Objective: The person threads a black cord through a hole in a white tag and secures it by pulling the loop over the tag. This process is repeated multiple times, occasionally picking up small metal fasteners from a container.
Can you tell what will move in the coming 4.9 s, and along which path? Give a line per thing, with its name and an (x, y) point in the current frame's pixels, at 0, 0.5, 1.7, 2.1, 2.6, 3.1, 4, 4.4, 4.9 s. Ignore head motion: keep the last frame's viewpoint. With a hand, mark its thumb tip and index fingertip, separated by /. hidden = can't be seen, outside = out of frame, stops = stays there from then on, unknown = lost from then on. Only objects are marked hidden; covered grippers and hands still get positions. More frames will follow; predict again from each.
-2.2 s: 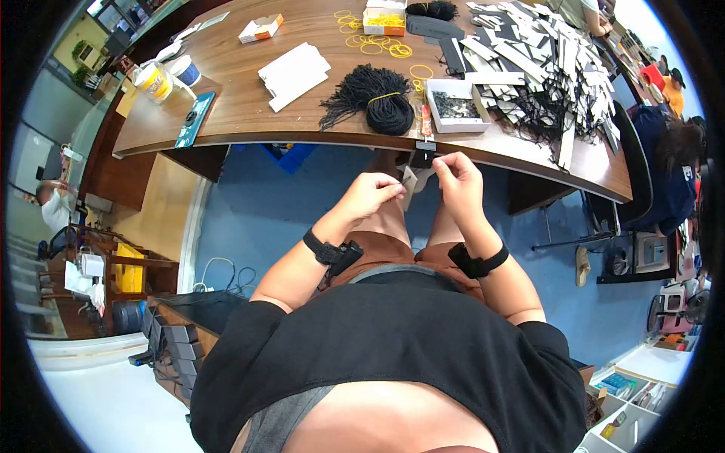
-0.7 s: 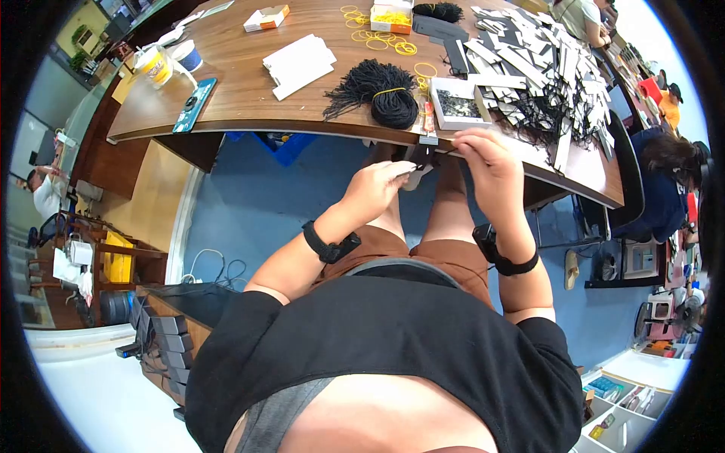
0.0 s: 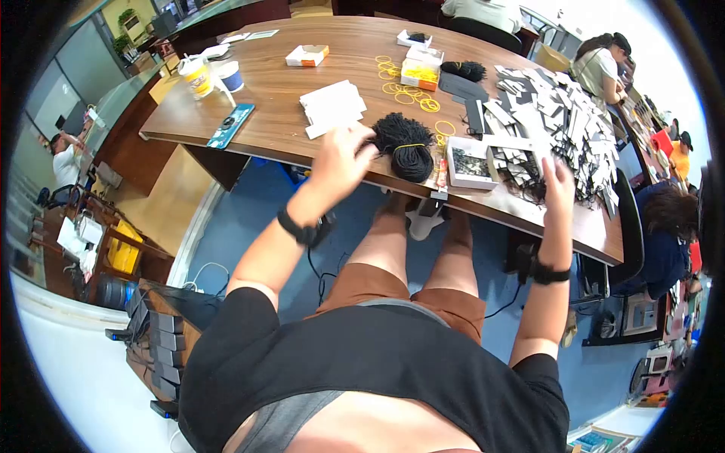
white paper tag: (331, 125) (334, 127) (430, 211) (421, 210) (436, 202) stops
black cord: hidden hidden hidden (413, 162) (419, 213) (444, 216) (436, 211) (431, 202) (424, 207)
left hand: (374, 155)/(372, 135) (320, 130)/(314, 126) (424, 212)/(419, 213) (412, 204)/(410, 206) (423, 188)/(427, 198) (446, 229)/(449, 242) (436, 216)/(439, 220) (430, 204)/(434, 204) (435, 208)/(438, 207)
right hand: (545, 163)/(549, 159) (449, 207)/(445, 196) (439, 212)/(450, 225) (414, 165)/(414, 160) (417, 237)/(420, 234) (452, 202)/(433, 207) (472, 163)/(477, 161) (486, 158)/(484, 159) (464, 206)/(455, 213)

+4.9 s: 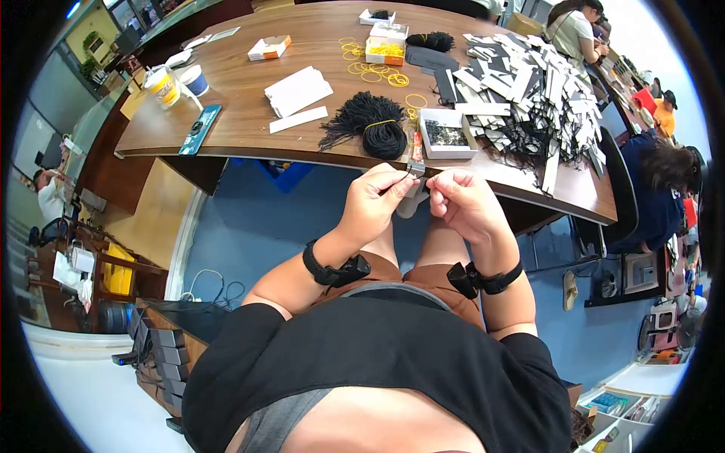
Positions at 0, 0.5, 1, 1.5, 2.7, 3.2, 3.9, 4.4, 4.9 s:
black cord: (398, 183) (406, 184) (408, 181) (404, 190) (417, 197) (413, 197) (415, 194) (411, 209) (409, 209)
small metal fastener: (428, 185) (425, 184) (412, 182) (408, 185) (422, 193) (424, 196) (426, 193) hidden hidden
left hand: (410, 184)/(413, 182) (416, 189)/(420, 184) (409, 192)/(411, 192) (403, 202)/(401, 216) (412, 207)/(406, 212) (409, 205)/(402, 213) (412, 202)/(403, 205) (407, 199)/(413, 206) (413, 217)/(412, 215)
right hand: (440, 177)/(431, 186) (434, 181)/(426, 192) (417, 186)/(418, 180) (422, 197)/(408, 171) (426, 202)/(424, 191) (429, 194)/(426, 193) (433, 197)/(434, 190) (418, 228)/(415, 217) (424, 212)/(426, 209)

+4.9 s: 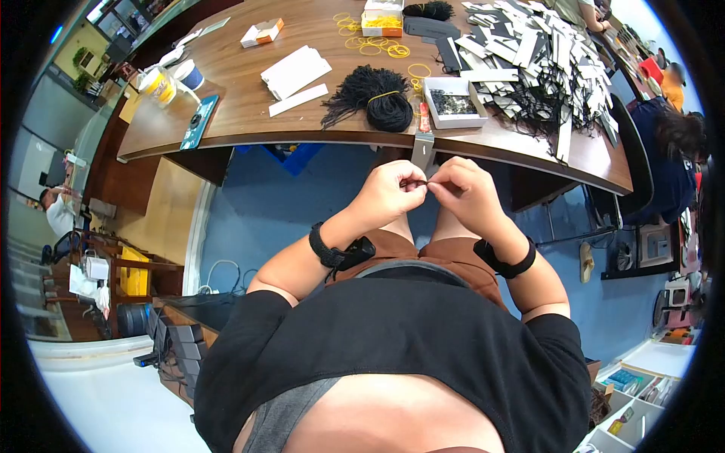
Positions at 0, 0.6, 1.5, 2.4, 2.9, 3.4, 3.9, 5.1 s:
black cord: (420, 182) (428, 178) (422, 171) (435, 171) (444, 172) (434, 168) (416, 172) (430, 160)
left hand: (425, 191)/(424, 189) (425, 185)/(428, 180) (421, 174)/(423, 172) (431, 174)/(434, 172) (436, 182)/(437, 176) (428, 171)/(428, 169) (415, 173)/(414, 176) (421, 164)/(421, 162)
right hand: (436, 185)/(437, 181) (438, 173)/(435, 184) (427, 176)/(429, 175) (443, 179)/(449, 173) (458, 183)/(459, 185) (447, 172)/(448, 162) (419, 179)/(417, 171) (440, 160)/(444, 155)

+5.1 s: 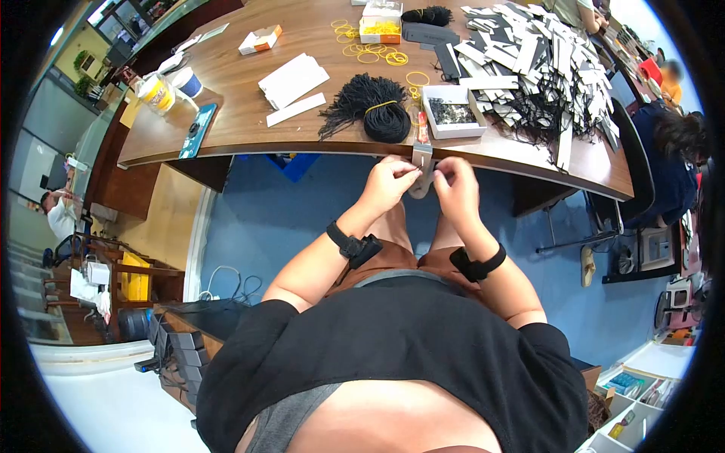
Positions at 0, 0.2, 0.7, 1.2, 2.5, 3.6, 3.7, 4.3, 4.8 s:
white paper tag: (420, 163) (417, 163) (411, 164) (410, 173) (413, 181) (390, 209) (389, 210) (492, 61) hidden
white paper tag: (296, 110) (296, 110) (296, 110) (296, 110) (296, 110) (296, 110) (296, 110) (296, 107) (353, 142)
black cord: (428, 171) (421, 171) (420, 171) (419, 176) (411, 175) (422, 180) (432, 174) (520, 90) hidden
left hand: (419, 175)/(419, 173) (419, 182)/(418, 180) (420, 181)/(420, 184) (412, 188)/(415, 189) (393, 178)/(389, 184) (409, 206)/(417, 207) (405, 206)/(417, 206) (306, 109)/(304, 102) (347, 131)/(345, 131)
right hand: (439, 170)/(442, 165) (434, 169)/(430, 154) (429, 165)/(427, 154) (426, 170)/(430, 166) (453, 159)/(445, 160) (444, 159)/(439, 154) (463, 140)/(453, 148) (514, 92)/(527, 91) (417, 175)/(421, 158)

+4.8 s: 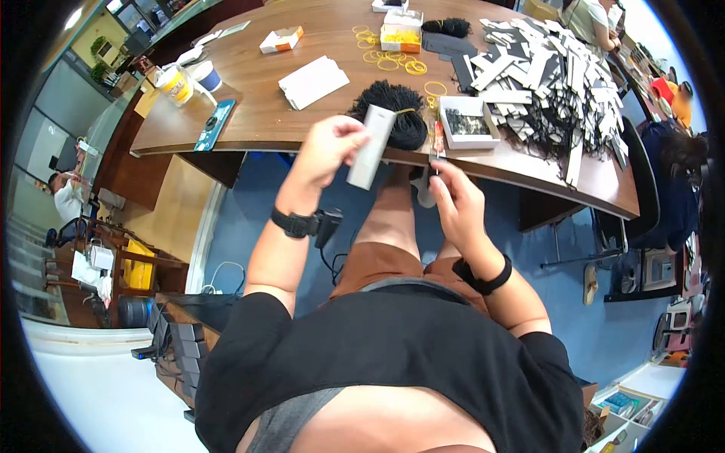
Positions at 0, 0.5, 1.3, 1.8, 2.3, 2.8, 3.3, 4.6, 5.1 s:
white paper tag: (372, 146) (436, 190) (428, 178) (435, 171) stops
black cord: hidden hidden (416, 140) (402, 173) (435, 166) (434, 188) (427, 176) (422, 166) (427, 169)
small metal fastener: hidden hidden hidden hidden hidden hidden hidden (454, 161) (441, 169)
left hand: (366, 135)/(365, 135) (431, 182)/(429, 179) (413, 173)/(408, 176) (395, 144)/(417, 151) (427, 166)/(438, 176) (433, 174)/(444, 181) (430, 172)/(435, 178) (430, 169)/(435, 170) (432, 174)/(442, 174)
right hand: (431, 182)/(436, 166) (441, 187)/(443, 187) (418, 140)/(423, 133) (412, 201)/(414, 201) (450, 158)/(441, 168) (443, 181)/(444, 173) (467, 136)/(468, 137) (465, 151)/(469, 144) (454, 163)/(457, 159)

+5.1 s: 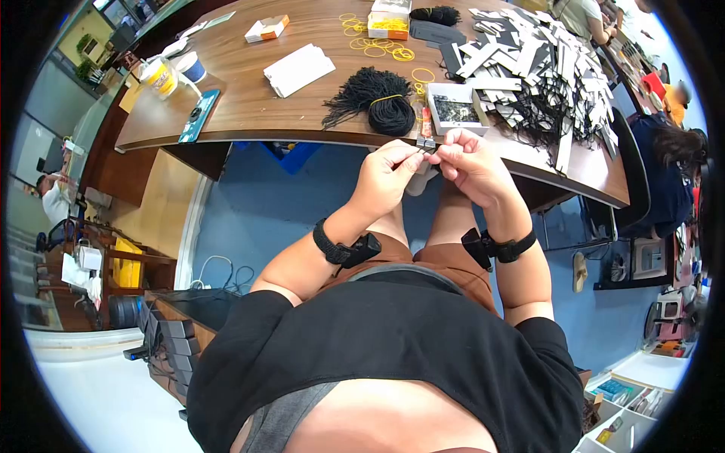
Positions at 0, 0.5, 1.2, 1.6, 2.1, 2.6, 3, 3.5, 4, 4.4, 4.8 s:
black cord: (416, 154) (416, 156) (421, 162) (425, 161) (425, 162) (423, 174) (424, 178) (415, 178) (412, 188) (405, 198) (405, 199)
small metal fastener: (431, 154) (425, 157) (433, 153) (430, 160) (434, 159) (427, 172) (432, 178) (441, 170) (431, 175) stops
left hand: (421, 159)/(431, 159) (420, 159)/(425, 165) (419, 166)/(417, 172) (423, 169)/(423, 172) (418, 159)/(411, 163) (426, 179)/(429, 182) (430, 186)/(430, 184) (423, 168)/(428, 172) (421, 157)/(429, 165) (410, 155)/(412, 168) (416, 161)/(416, 171)
right hand: (443, 147)/(446, 144) (429, 156)/(430, 152) (436, 161)/(434, 136) (436, 165)/(434, 160) (444, 170)/(443, 163) (434, 179)/(435, 172) (437, 182)/(442, 177) (448, 178)/(451, 171) (440, 191)/(438, 182) (449, 189)/(444, 179) (442, 190)/(441, 182)

